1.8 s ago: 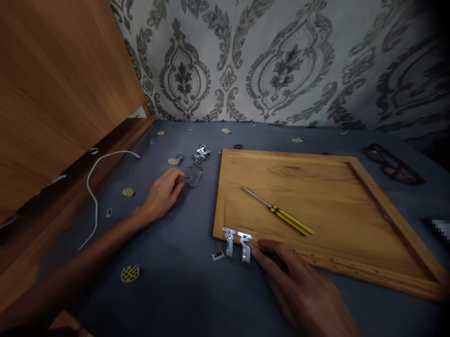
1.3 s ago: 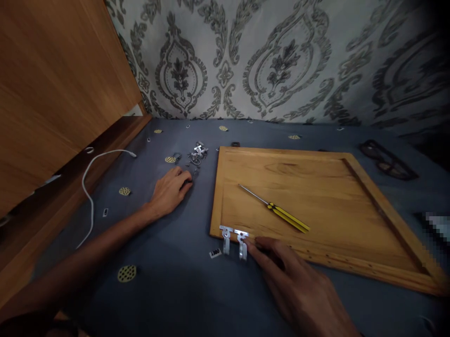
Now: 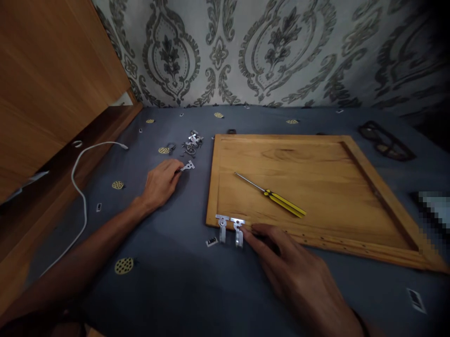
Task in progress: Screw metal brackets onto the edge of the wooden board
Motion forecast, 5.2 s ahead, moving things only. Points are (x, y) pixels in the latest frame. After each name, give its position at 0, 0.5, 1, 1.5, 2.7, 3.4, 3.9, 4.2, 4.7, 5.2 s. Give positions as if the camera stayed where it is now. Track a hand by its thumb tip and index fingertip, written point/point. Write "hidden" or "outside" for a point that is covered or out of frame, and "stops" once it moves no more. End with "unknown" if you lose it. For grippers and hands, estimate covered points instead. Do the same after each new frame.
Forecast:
left hand: (178, 172)/(183, 172) (179, 173)/(184, 173) (180, 171)/(182, 170) (173, 162)/(175, 162) (167, 151)/(170, 150) (180, 156)/(182, 159) (172, 178)/(170, 180) (174, 188)/(173, 190) (238, 212)/(237, 216) (240, 219)/(239, 224)
right hand: (268, 248)/(243, 232) (266, 247)/(240, 232) (265, 246)/(241, 233) (279, 252)/(244, 233) (278, 251)/(243, 232) (277, 250)/(243, 233) (271, 248)/(243, 234) (268, 247)/(242, 234) stops

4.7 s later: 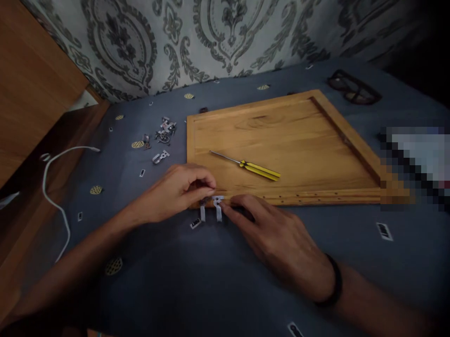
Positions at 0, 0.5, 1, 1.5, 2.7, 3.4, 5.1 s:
left hand: (211, 189)/(212, 193) (217, 195)/(216, 200) (218, 194)/(214, 201) (217, 194)/(209, 202) (219, 186)/(214, 192) (225, 225)/(215, 200) (224, 228)/(212, 205)

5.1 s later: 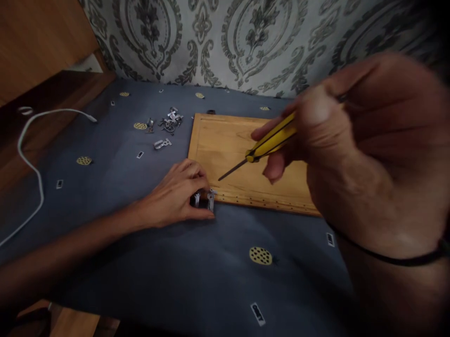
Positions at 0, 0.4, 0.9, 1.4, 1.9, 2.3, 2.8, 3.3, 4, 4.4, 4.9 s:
yellow and black screwdriver: hidden (247, 155) (238, 157) (234, 160) (245, 156) (251, 152) (239, 158) (238, 160) (236, 159) (250, 148) (233, 163)

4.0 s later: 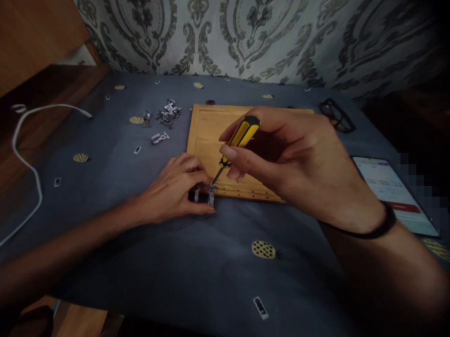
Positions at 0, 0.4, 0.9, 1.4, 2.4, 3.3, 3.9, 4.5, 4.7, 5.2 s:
yellow and black screwdriver: (233, 148) (250, 134) (234, 155) (236, 165) stops
right hand: (209, 160)/(229, 154) (223, 127)/(253, 144) (225, 157)/(229, 154) (220, 182)/(216, 183) (212, 186)/(208, 188) stops

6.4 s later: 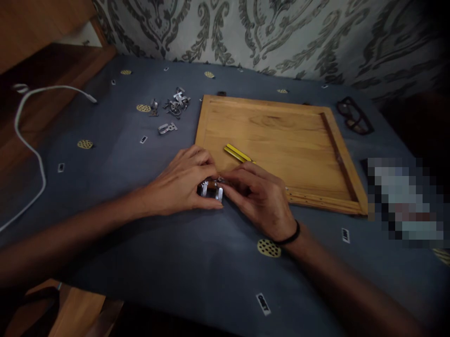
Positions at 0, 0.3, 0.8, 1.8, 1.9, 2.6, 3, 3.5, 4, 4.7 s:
yellow and black screwdriver: (249, 160) (249, 160) (249, 161) (254, 133) (254, 133) (250, 136) (253, 138) (251, 139) stops
right hand: (220, 183)/(216, 180) (221, 180)/(216, 183) (245, 164)/(243, 158) (237, 149)/(254, 142) (237, 148)/(255, 140) (235, 151)/(251, 144) (237, 152)/(254, 144) (234, 155)/(252, 146) (234, 155)/(255, 147) (231, 159)/(250, 146)

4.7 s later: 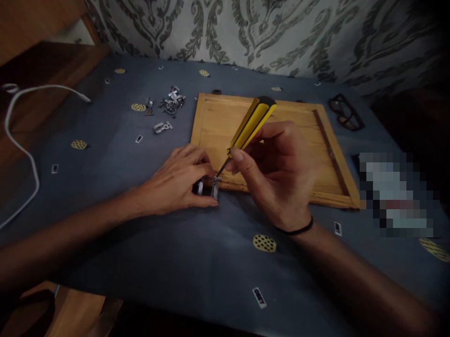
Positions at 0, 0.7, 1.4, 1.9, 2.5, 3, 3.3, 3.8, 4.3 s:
yellow and black screwdriver: (242, 139) (233, 132) (241, 136) (250, 134) (266, 128) (260, 135) stops
right hand: (225, 156)/(243, 143) (221, 145)/(226, 133) (226, 148)/(233, 139) (240, 137)/(234, 127) (249, 132)/(260, 135) (245, 137)/(255, 142) (244, 138)/(257, 142) (238, 139)/(255, 142) (242, 136)/(253, 139)

